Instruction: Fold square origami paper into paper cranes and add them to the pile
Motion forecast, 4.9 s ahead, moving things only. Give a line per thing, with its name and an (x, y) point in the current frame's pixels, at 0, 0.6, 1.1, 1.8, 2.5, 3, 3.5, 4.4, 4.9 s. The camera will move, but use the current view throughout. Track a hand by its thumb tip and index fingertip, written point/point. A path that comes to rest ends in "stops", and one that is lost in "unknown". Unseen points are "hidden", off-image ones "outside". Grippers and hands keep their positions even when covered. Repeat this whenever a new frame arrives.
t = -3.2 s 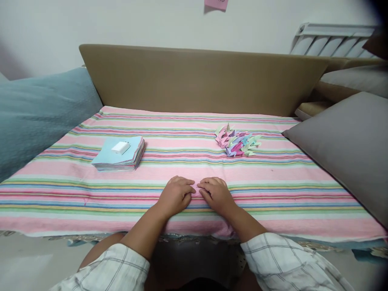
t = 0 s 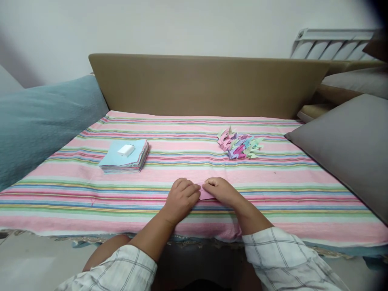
left hand: (198, 194)/(202, 195) (199, 194)/(201, 194) (197, 193)/(198, 195) (199, 198)/(197, 196) (198, 194)/(196, 195) (196, 192)/(201, 195) (196, 195)/(202, 196) (203, 198)/(203, 194) (211, 211)/(207, 189)
right hand: (204, 184)/(210, 193) (202, 184)/(203, 185) (208, 195)/(204, 192) (209, 198)/(208, 199) (206, 194)/(208, 197) (206, 193)/(206, 193) (211, 194)/(206, 190) (213, 192)/(205, 190) (208, 199)/(207, 199)

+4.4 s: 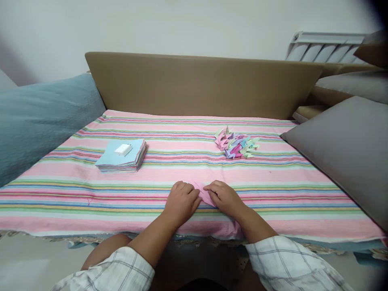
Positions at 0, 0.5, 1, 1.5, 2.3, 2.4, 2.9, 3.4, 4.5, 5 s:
pink origami paper: (204, 194) (202, 193) (202, 190) (202, 191) (202, 190) (202, 189) (202, 189) (203, 189) (206, 189) (204, 180)
left hand: (200, 198)/(200, 193) (208, 209)/(205, 188) (194, 197)/(203, 187) (198, 193)/(202, 188) (199, 194)/(198, 197) (198, 193)/(198, 195) (193, 193)/(203, 193) (194, 194)/(203, 193) (199, 188)/(200, 191) (204, 181)/(200, 183)
right hand: (210, 191)/(202, 190) (205, 198)/(204, 199) (211, 196)/(206, 195) (206, 196)/(205, 194) (205, 193)/(206, 194) (205, 192)/(206, 193) (205, 191)/(204, 191) (210, 192)/(204, 191) (209, 196)/(203, 184) (206, 186)/(205, 182)

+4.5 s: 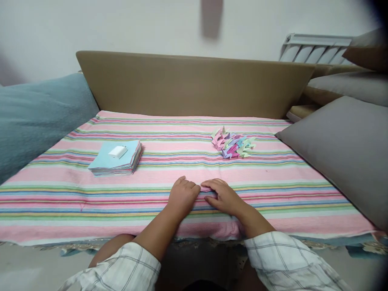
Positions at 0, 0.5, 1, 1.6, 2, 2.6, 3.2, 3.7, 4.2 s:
pink origami paper: (204, 190) (201, 182) (201, 185) (196, 182) (193, 171) (193, 144) stops
left hand: (196, 190)/(197, 192) (201, 182)/(197, 185) (203, 186)/(199, 188) (200, 183)/(198, 188) (197, 171)/(195, 177) (196, 142)/(194, 146) (194, 146)/(193, 152) (194, 148)/(197, 154) (194, 147)/(198, 150)
right hand: (207, 198)/(200, 185) (204, 188)/(202, 184) (204, 184)/(204, 181) (202, 186)/(201, 182) (195, 172)/(196, 173) (196, 143)/(196, 145) (194, 148)/(195, 149) stops

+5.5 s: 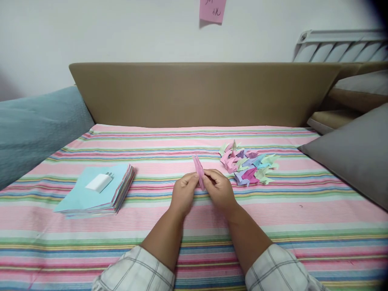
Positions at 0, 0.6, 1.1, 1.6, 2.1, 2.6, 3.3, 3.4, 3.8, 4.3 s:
pink origami paper: (199, 172) (201, 176) (201, 176) (201, 180) (201, 182) (204, 187) (207, 184) (206, 185) (201, 193) (200, 196)
left hand: (199, 175)/(204, 177) (198, 175)/(199, 177) (201, 177)/(199, 174) (201, 177)/(196, 173) (204, 180)/(198, 177) (210, 188)/(201, 180) (216, 201)/(212, 190) (208, 185)/(203, 182) (201, 177)/(198, 181) (201, 178)/(198, 182)
right hand: (204, 177)/(198, 172) (204, 177)/(201, 175) (203, 177)/(201, 175) (202, 176)/(202, 179) (203, 177)/(204, 181) (203, 177)/(204, 182) (205, 175)/(206, 179) (203, 177)/(205, 181) (196, 184)/(199, 190) (196, 188)/(201, 194)

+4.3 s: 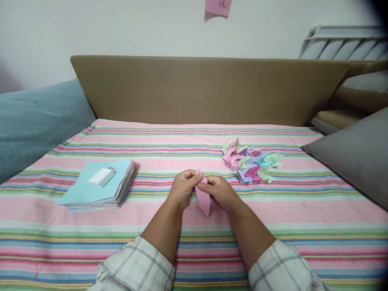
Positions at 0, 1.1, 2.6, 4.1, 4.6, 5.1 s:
pink origami paper: (202, 192) (205, 188) (205, 178) stops
left hand: (205, 174)/(201, 178) (214, 191)/(206, 182) (203, 174)/(202, 173) (200, 174)/(201, 170) (202, 173)/(201, 174) (202, 172)/(198, 171)
right hand: (199, 184)/(203, 191) (205, 173)/(208, 181) (208, 172)/(208, 170) (210, 173)/(206, 171) (208, 173)/(205, 173) (206, 173)/(208, 174)

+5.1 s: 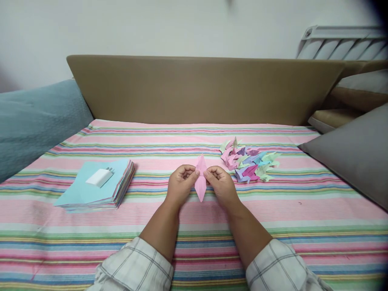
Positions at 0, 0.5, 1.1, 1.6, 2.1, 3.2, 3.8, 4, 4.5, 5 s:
pink origami paper: (201, 178) (201, 178) (198, 182) (198, 184) (197, 189) (202, 181) (204, 181) (204, 180) (203, 180) (204, 177)
left hand: (200, 172)/(196, 171) (202, 173)/(195, 163) (200, 172)/(197, 176) (200, 173)/(194, 179) (197, 170)/(191, 178) (201, 174)/(196, 167) (205, 178)/(199, 172) (205, 180)/(200, 170) (202, 175)/(196, 171) (201, 174)/(196, 172)
right hand: (204, 172)/(206, 174) (205, 172)/(204, 166) (200, 176)/(197, 180) (201, 175)/(200, 182) (197, 182)/(200, 189) (202, 175)/(204, 181) (203, 176)/(203, 174) (204, 174)/(204, 174) (203, 175)/(203, 172) (207, 171)/(207, 171)

